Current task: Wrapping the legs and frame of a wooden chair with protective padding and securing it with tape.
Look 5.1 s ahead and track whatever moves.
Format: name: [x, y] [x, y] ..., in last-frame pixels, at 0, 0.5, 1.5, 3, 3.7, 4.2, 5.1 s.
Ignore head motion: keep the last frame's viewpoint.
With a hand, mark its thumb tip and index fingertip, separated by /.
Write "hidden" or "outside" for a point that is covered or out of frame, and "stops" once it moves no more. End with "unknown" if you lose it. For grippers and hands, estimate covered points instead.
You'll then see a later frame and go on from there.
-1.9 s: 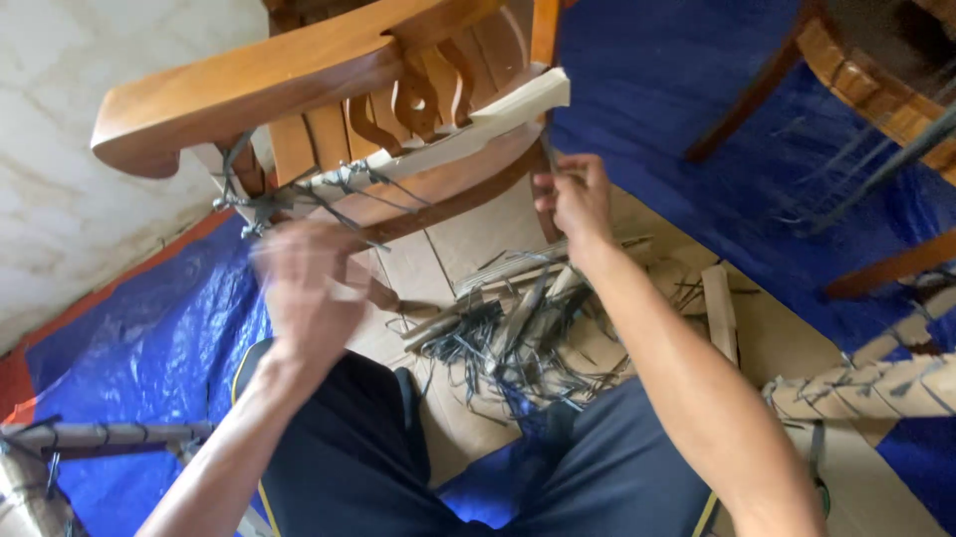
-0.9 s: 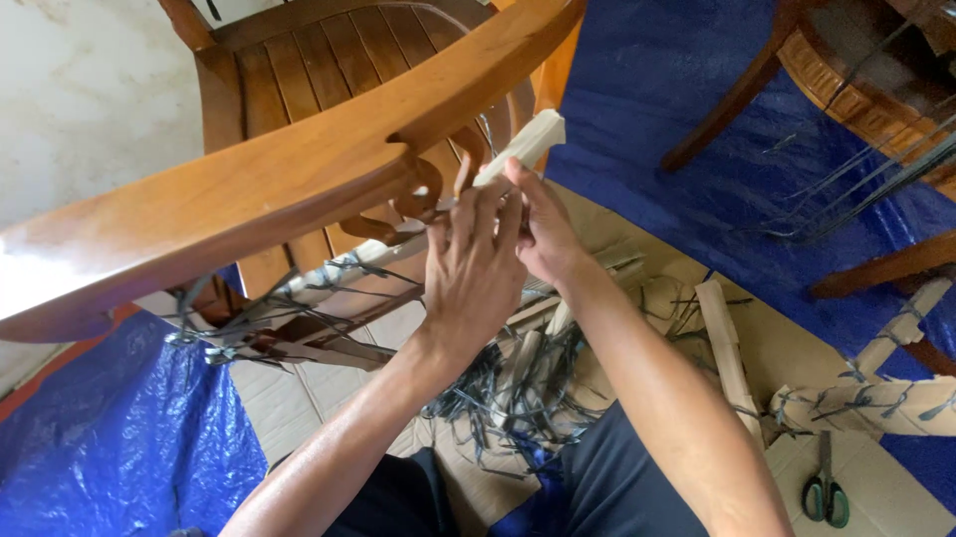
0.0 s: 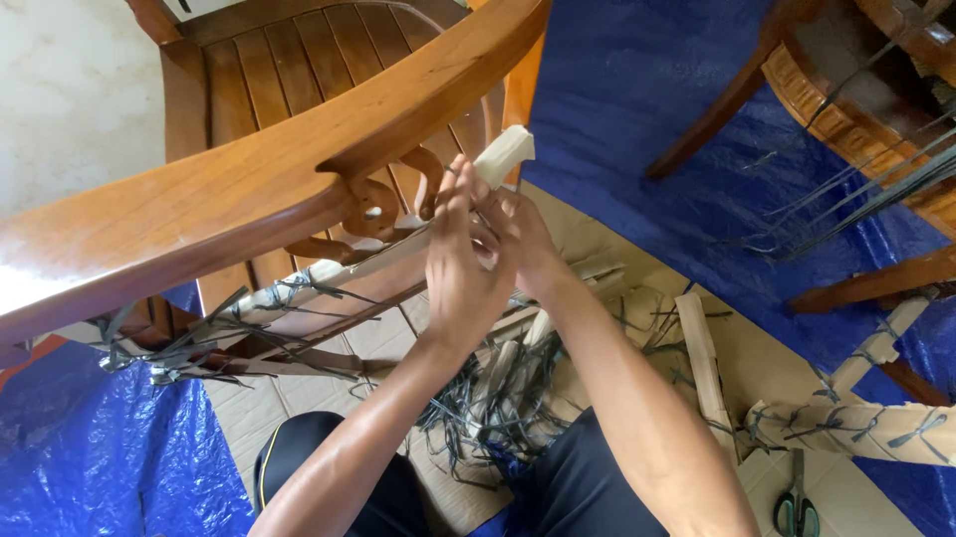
dark grey plastic string: [475, 209] [465, 195] [482, 194] [469, 195] [478, 189] [473, 192] [481, 197]
left hand: [504, 231]/[460, 167] [501, 242]/[477, 184] [481, 226]/[488, 198] [458, 197]/[454, 167] [467, 203]/[464, 185] [468, 200]/[455, 174] [480, 202]/[471, 171]
right hand: [477, 183]/[460, 203] [491, 187]/[498, 192] [502, 193]/[492, 184] [479, 217]/[472, 212] [478, 202]/[489, 194] [478, 194]/[490, 198] [492, 199]/[505, 205]

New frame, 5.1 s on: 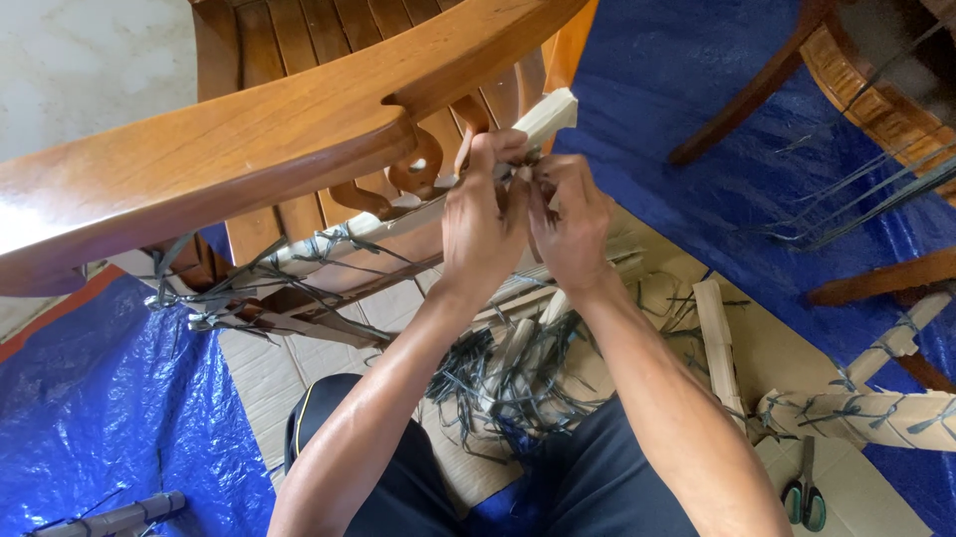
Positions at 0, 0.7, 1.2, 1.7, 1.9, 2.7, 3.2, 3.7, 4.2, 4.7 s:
left hand: [516, 173]/[509, 139] [487, 143]/[497, 125] [481, 142]/[488, 123] [501, 177]/[509, 156] [522, 182]/[530, 163] [503, 185]/[509, 172] [503, 179]/[497, 158] [513, 178]/[507, 173] stops
right hand: [525, 171]/[541, 177] [523, 176]/[529, 181] [521, 184]/[523, 189] [520, 168]/[529, 171] [518, 174]/[513, 167] [522, 165]/[514, 173] [522, 168]/[520, 175] [522, 161]/[541, 162] [517, 181]/[520, 163] [520, 179]/[522, 171]

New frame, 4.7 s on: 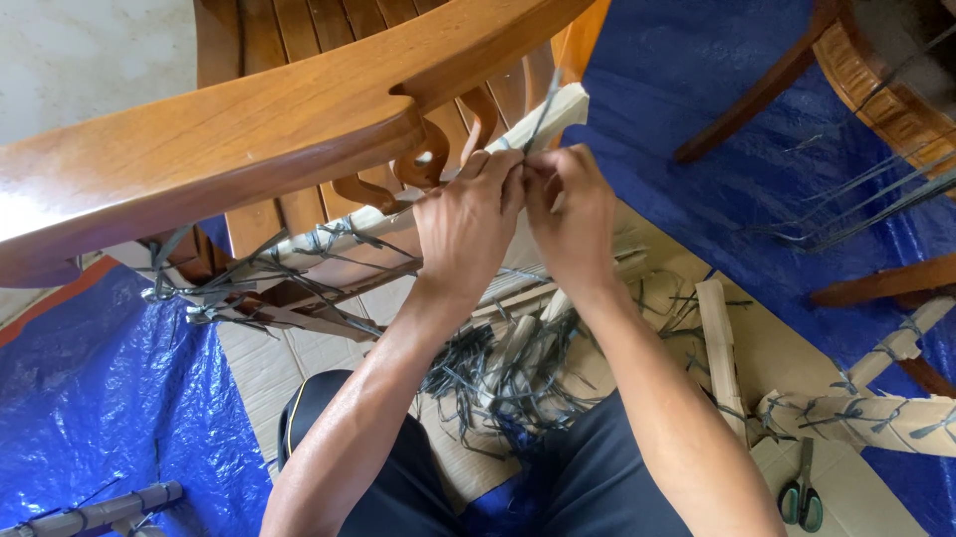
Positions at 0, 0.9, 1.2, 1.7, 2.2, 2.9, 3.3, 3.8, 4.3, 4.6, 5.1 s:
dark grey plastic string: [529, 146] [516, 146] [515, 154] [512, 161] [516, 167] stops
dark grey plastic string: hidden hidden hidden hidden hidden hidden hidden hidden [497, 318] [514, 296] [539, 242]
left hand: [521, 173]/[513, 165] [506, 181]/[497, 157] [499, 179]/[496, 157] [494, 176]/[488, 164] [500, 177]/[482, 175] [492, 193]/[482, 172] [524, 277]/[521, 269] [513, 339]/[512, 324] [508, 330]/[504, 316] [522, 308]/[522, 306] [543, 269]/[548, 246]
right hand: [529, 173]/[531, 165] [520, 161]/[517, 175] [520, 158]/[521, 172] [532, 152]/[538, 168] [543, 161]/[544, 177] [546, 167]/[541, 186] [550, 213]/[573, 233] [561, 265]/[575, 266] [561, 266]/[574, 268] [558, 268]/[568, 264] [559, 240]/[527, 256]

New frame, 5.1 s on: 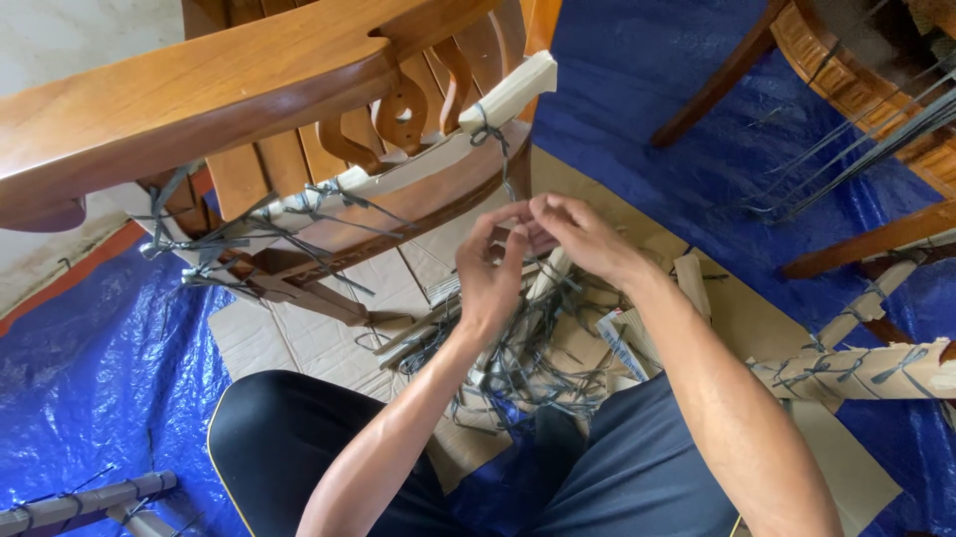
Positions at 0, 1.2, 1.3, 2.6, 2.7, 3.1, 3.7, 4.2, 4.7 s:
dark grey plastic string: [515, 206] [524, 216] [524, 208] [529, 83] [528, 87] [531, 99] [536, 89] [533, 90] [529, 82]
left hand: [520, 230]/[524, 209] [574, 98]/[497, 59] [567, 90]/[509, 53] [517, 106]/[528, 72] [514, 106]/[523, 75] [518, 104]/[523, 79] [514, 96]/[521, 76] [515, 104]/[519, 77] [525, 109]/[524, 85]
right hand: [534, 203]/[506, 220] [524, 106]/[510, 107] [539, 92]/[499, 93] [538, 100]/[528, 109] [542, 95]/[526, 109] [554, 93]/[539, 103] [565, 88]/[556, 86] [557, 87]/[548, 86] [551, 87]/[542, 86]

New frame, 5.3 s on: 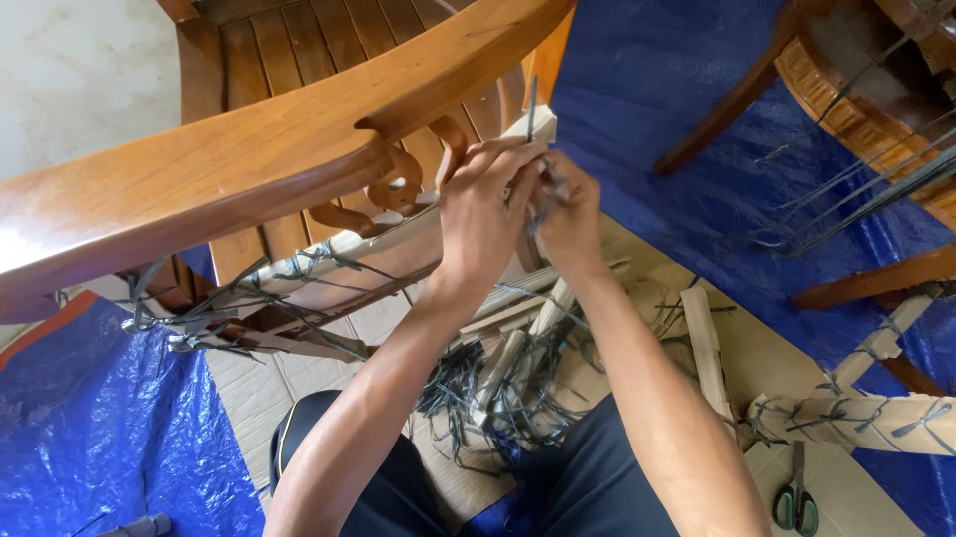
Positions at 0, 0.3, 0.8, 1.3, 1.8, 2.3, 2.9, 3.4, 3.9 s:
dark grey plastic string: [538, 161] [551, 147] [549, 150] [553, 145] [562, 152] [541, 165] [555, 162] [542, 177] [550, 185]
left hand: [532, 166]/[534, 142] [522, 174]/[534, 139] [537, 191]/[555, 162] [544, 187]/[563, 164] [522, 178]/[521, 113] [514, 186]/[508, 163] [512, 176]/[521, 120] [515, 179]/[519, 139] [520, 166]/[509, 116]
right hand: [526, 175]/[520, 178] [550, 150]/[536, 154] [539, 162]/[538, 157] [529, 176]/[526, 184] [536, 161]/[518, 169] [549, 152]/[525, 160] [529, 175]/[527, 164] [529, 165]/[542, 160] [527, 161]/[543, 166]

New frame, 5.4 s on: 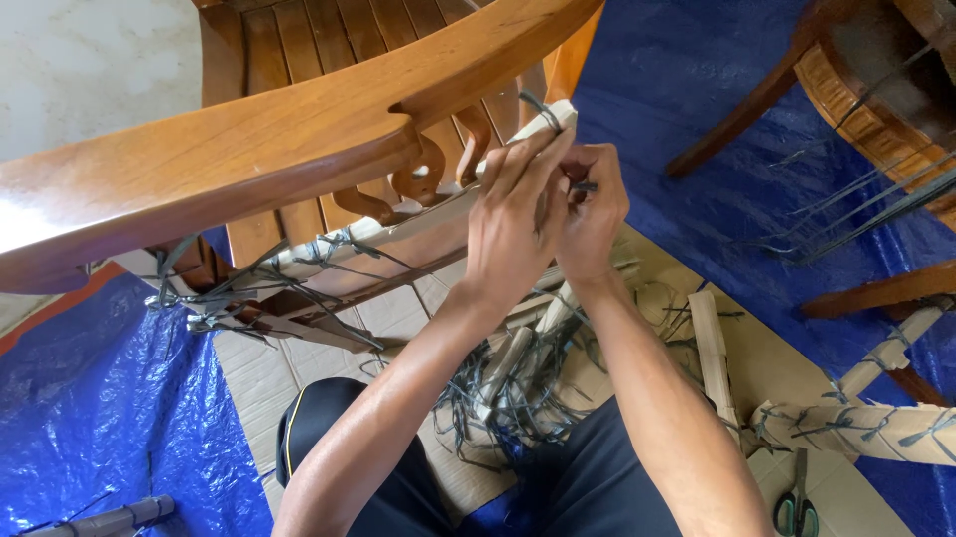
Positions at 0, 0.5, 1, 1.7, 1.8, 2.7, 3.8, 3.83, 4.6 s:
dark grey plastic string: [565, 149] [545, 145] [543, 154] [528, 169] [529, 168] [550, 133] [546, 173] [545, 172] [570, 164]
left hand: [555, 182]/[565, 130] [534, 159]/[535, 110] [536, 138]/[539, 115] [504, 129]/[515, 127] [509, 119]/[516, 102] [531, 170]/[543, 140] [532, 165]/[551, 132] [531, 166]/[551, 133] [534, 176]/[546, 136]
right hand: [555, 161]/[565, 158] [545, 160]/[559, 165] [545, 166]/[559, 172] [526, 187]/[543, 196] [523, 191]/[541, 198] [546, 182]/[552, 180] [543, 183]/[555, 179] [544, 182]/[556, 178] [565, 154]/[571, 157]

